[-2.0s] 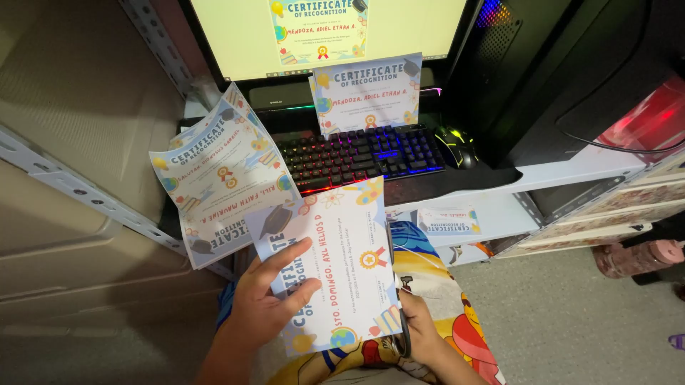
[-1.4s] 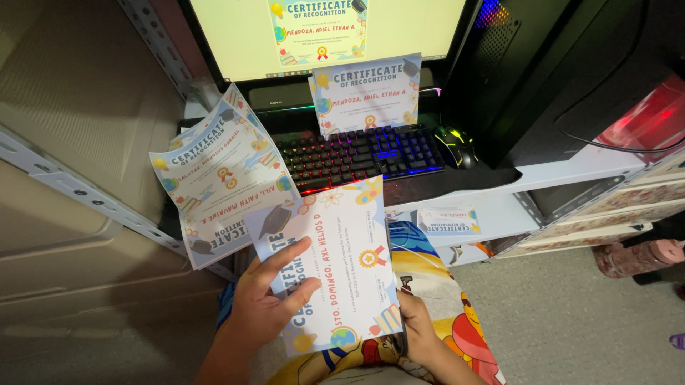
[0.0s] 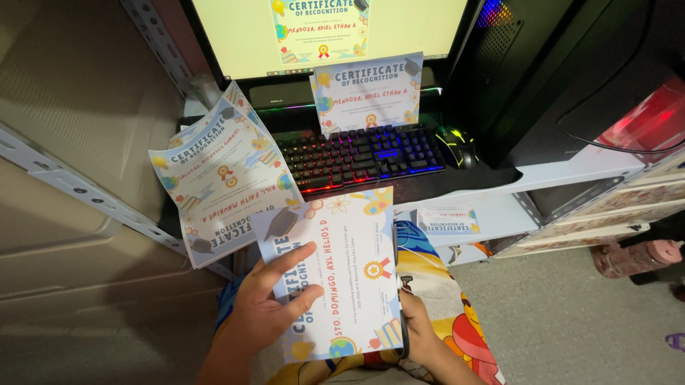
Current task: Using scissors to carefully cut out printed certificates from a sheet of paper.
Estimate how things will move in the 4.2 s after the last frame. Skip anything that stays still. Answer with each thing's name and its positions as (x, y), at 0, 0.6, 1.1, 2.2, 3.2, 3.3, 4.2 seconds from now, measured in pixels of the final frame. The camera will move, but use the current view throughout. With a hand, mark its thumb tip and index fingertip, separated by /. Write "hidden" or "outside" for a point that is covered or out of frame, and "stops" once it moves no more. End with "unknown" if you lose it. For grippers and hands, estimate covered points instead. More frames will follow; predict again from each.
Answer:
Sto. Domingo certificate: (333, 274) (333, 274) (337, 278) (338, 282) (337, 282) (338, 282) (341, 287)
left hand: (316, 291)/(310, 249) (316, 291)/(311, 249) (319, 295)/(316, 251) (321, 297)/(317, 254) stops
right hand: (375, 324)/(370, 304) (380, 316)/(370, 302) (378, 323)/(380, 311) (383, 309)/(373, 299) stops

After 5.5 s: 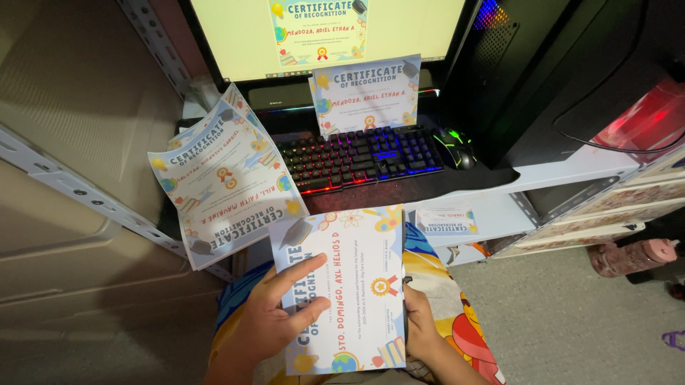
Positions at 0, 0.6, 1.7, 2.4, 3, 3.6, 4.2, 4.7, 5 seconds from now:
Sto. Domingo certificate: (341, 289) (341, 289) (325, 263) (326, 254) (323, 254) (304, 224) (335, 268) (344, 143) (365, 95)
black-handled scissors: (406, 282) (406, 283) (400, 274) (398, 286) (397, 282) (407, 276) (435, 260) (423, 251) (423, 254)
left hand: (324, 302)/(322, 260) (324, 303)/(322, 260) (309, 280)/(299, 237) (311, 274)/(301, 232) (310, 274)/(300, 233) (293, 251)/(275, 216) (322, 275)/(322, 220) (337, 108)/(354, 73) (343, 75)/(370, 55)
right hand: (384, 306)/(374, 295) (381, 311)/(373, 297) (389, 304)/(380, 301) (383, 320)/(372, 312) (386, 314)/(374, 316) (393, 307)/(384, 312) (400, 291)/(400, 271) (390, 272)/(398, 263) (389, 273)/(395, 267)

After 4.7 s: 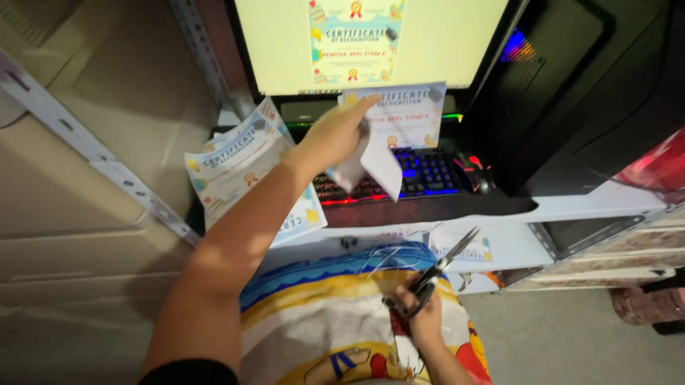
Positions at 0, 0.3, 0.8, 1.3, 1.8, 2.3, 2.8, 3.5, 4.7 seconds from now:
Sto. Domingo certificate: (369, 158) (391, 116) (397, 118) stops
black-handled scissors: (435, 272) (434, 275) (448, 270) (445, 271) (432, 269) (434, 270) (446, 254) (454, 276) (404, 312)
Salutan certificate: (238, 163) (238, 163) (238, 163) (238, 163) (244, 163) (254, 142) (364, 251) (369, 225) (370, 186)
left hand: (361, 127)/(380, 96) (369, 97)/(396, 80) (320, 138)/(326, 97) (256, 187)/(220, 160) (239, 182)/(203, 164) (211, 158)/(221, 138) (324, 258)/(342, 238) (347, 268)/(346, 244) (305, 243)/(294, 217)
right hand: (399, 289)/(409, 282) (398, 291)/(405, 286) (411, 284)/(417, 279) (409, 287)/(415, 283) (399, 286)/(407, 279) (401, 287)/(407, 281) (423, 288)/(412, 261) (401, 281)/(403, 264) (405, 341)/(391, 335)

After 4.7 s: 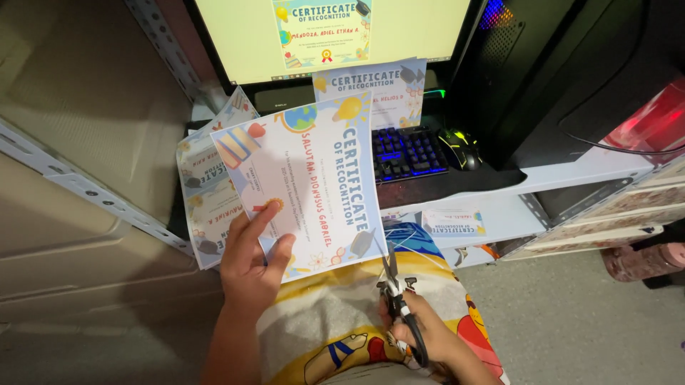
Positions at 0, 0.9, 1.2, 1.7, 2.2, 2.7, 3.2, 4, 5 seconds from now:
right hand: (398, 327)/(385, 320) (399, 319)/(392, 324) (398, 318)/(394, 324) (399, 319)/(396, 325) (398, 319)/(397, 326) (398, 317)/(396, 328) stops

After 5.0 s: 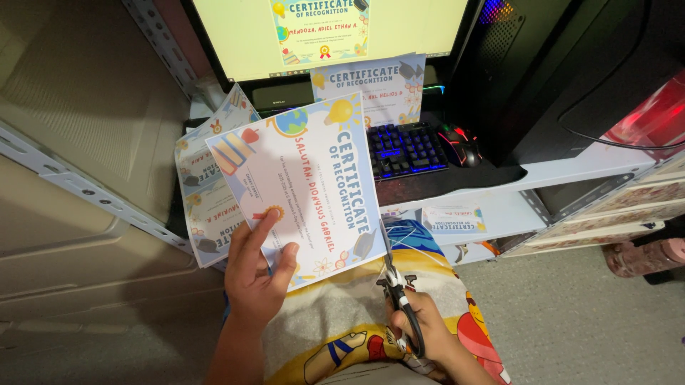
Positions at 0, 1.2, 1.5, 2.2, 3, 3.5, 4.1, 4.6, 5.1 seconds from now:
black-handled scissors: (396, 288) (395, 288) (398, 290) (399, 289) (403, 291) (408, 294) (414, 295) (413, 295) (419, 292)
Salutan certificate: (300, 189) (302, 189) (313, 197) (316, 198) (326, 207) (336, 212) (345, 220) (345, 219) (354, 227)
left hand: (290, 246)/(272, 218) (298, 250)/(271, 214) (310, 259)/(279, 224) (313, 260)/(283, 224) (317, 267)/(291, 229) (324, 273)/(299, 232) (329, 281)/(309, 236) (329, 281)/(309, 236) (334, 286)/(316, 242)
right hand: (394, 313)/(395, 330) (394, 317)/(397, 326) (397, 321)/(394, 335) (394, 318)/(395, 328) (385, 309)/(393, 321) (386, 307)/(393, 321) (391, 305)/(387, 312) (390, 303)/(382, 304) (394, 304)/(388, 306)

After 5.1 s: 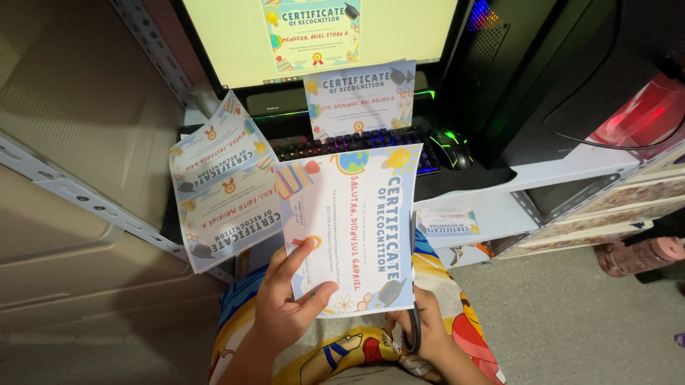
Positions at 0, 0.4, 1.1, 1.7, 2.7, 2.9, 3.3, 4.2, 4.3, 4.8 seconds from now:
black-handled scissors: (414, 293) (415, 294) (413, 289) (414, 291) (415, 299) (419, 306) (419, 306) hidden hidden hidden
Salutan certificate: (349, 230) (350, 228) (348, 252) (348, 254) (350, 258) (355, 264) (356, 264) (362, 268) (361, 267) (365, 273)
left hand: (330, 289)/(312, 245) (332, 289)/(317, 244) (332, 288)/(320, 249) (333, 288)/(323, 249) (334, 293)/(324, 253) (338, 298)/(330, 258) (338, 297)/(330, 257) (343, 302)/(337, 259) (343, 302)/(338, 260) (343, 306)/(339, 264)
right hand: (390, 306)/(384, 308) (392, 303)/(384, 311) (391, 307)/(387, 319) (388, 314)/(382, 307) (383, 317)/(378, 300) (384, 318)/(382, 297) (386, 318)/(382, 298) (389, 311)/(385, 295) (391, 310)/(385, 295) (392, 307)/(385, 284)

